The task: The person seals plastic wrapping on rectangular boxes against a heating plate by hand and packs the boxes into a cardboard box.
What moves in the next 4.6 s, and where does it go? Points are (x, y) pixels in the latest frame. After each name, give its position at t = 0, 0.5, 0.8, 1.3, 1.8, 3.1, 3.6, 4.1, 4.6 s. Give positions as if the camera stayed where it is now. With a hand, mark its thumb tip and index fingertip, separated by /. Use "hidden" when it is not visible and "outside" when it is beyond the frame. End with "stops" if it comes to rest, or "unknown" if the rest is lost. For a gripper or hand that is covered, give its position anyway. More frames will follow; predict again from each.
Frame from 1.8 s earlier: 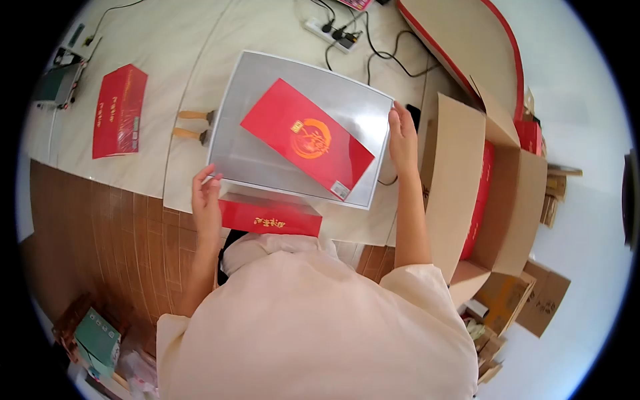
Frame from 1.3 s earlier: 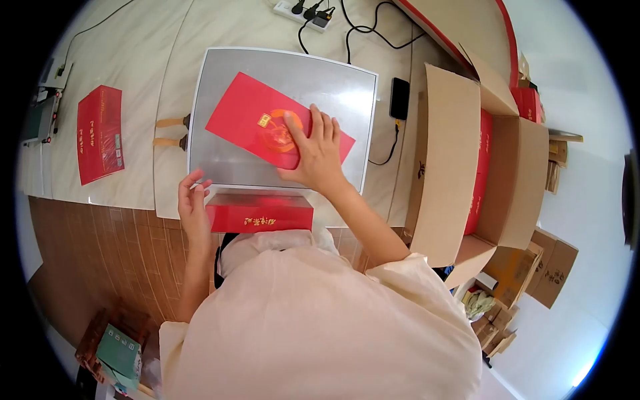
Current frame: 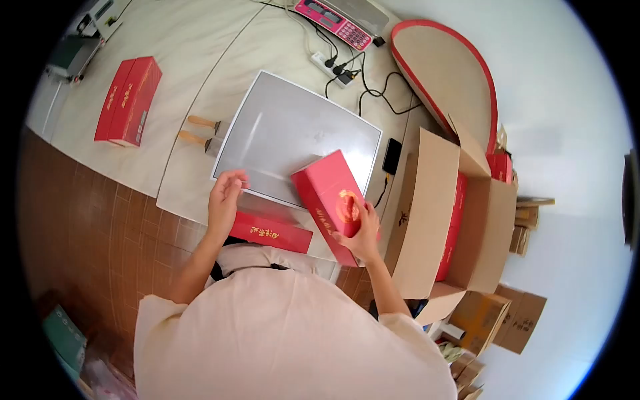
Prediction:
red gift box with gold emblem: (335, 205) (334, 200) (335, 198) (359, 189) (356, 182) (387, 252) (379, 231) (480, 261) (479, 204)
left hand: (236, 180)/(242, 172) (304, 184)/(303, 172) (317, 191)/(309, 174) (324, 192)/(316, 145) (354, 212)/(363, 179) (406, 278)/(394, 213) (383, 219)/(380, 191) (427, 241)/(428, 227) (338, 226)/(336, 217)
right hand: (334, 234)/(357, 199) (358, 218)/(330, 205) (357, 216)/(327, 203) (398, 208)/(374, 189) (431, 226)/(371, 218) (376, 259)/(350, 236) (419, 267)/(394, 228) (476, 276)/(497, 269) (475, 206)/(486, 206)

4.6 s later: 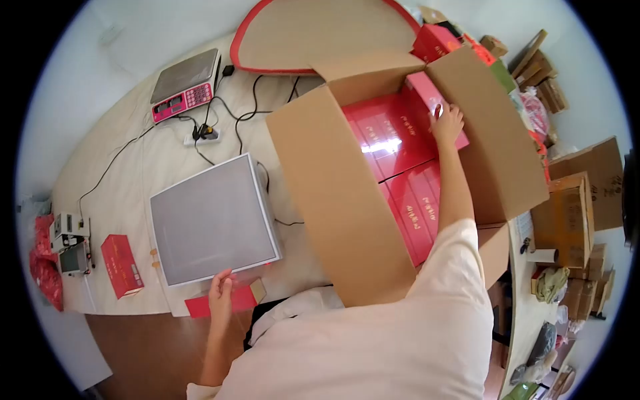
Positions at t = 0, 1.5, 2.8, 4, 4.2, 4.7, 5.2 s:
red gift box with gold emblem: (226, 301) (236, 225) (213, 183) (280, 234) (278, 224) (264, 223) (202, 220)
left hand: (229, 280)/(231, 271) (182, 277)/(183, 271) (201, 302)/(203, 295) (175, 302)/(181, 293) (159, 301)/(165, 281) (165, 288)/(163, 265) (152, 277)/(143, 269)
right hand: (431, 114)/(443, 101) (196, 288)/(167, 246) (167, 226)/(150, 202) (207, 279)/(217, 266) (221, 265)/(211, 269) (219, 251)/(216, 251) (225, 233)/(224, 225)

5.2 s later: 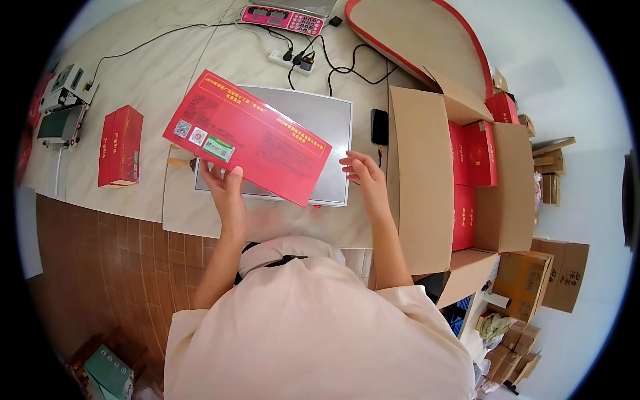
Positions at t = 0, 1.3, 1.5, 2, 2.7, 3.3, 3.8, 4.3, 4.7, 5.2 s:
red gift box with gold emblem: (248, 137) (275, 139) (272, 137) (260, 102) (303, 168) (329, 170) (332, 175) (342, 171) (340, 163) (349, 164)
left hand: (235, 167)/(207, 154) (246, 196)/(241, 182) (241, 196)/(240, 184) (231, 216)/(233, 209) (243, 219)/(245, 211) (279, 185)/(285, 163) (290, 177)/(292, 158) (321, 175)/(313, 155) (309, 158)/(321, 158) (329, 162)/(328, 155)
right hand: (357, 160)/(348, 153) (278, 172)/(284, 119) (275, 169)/(275, 120) (257, 120)/(254, 86) (308, 194)/(301, 156) (356, 178)/(321, 168) (366, 176)/(338, 166) (370, 171)/(351, 160) (375, 166)/(351, 151) (392, 167)/(362, 153)

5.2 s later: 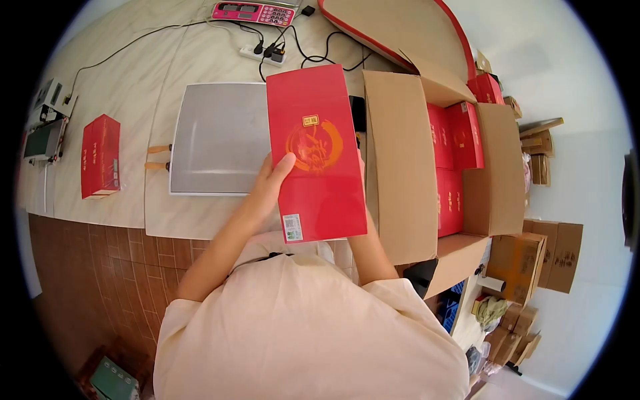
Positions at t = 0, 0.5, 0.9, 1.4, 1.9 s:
red gift box with gold emblem: (315, 153) (369, 163) (463, 122) (461, 128) (466, 126)
left hand: (291, 153)/(294, 145) (350, 183)/(363, 128) (429, 158)/(457, 129) (323, 140)/(325, 135) (302, 148)/(305, 144)
right hand: (362, 153)/(329, 140) (402, 185)/(439, 146) (463, 164)/(497, 146) (459, 142)/(477, 138) (466, 131)/(478, 128)

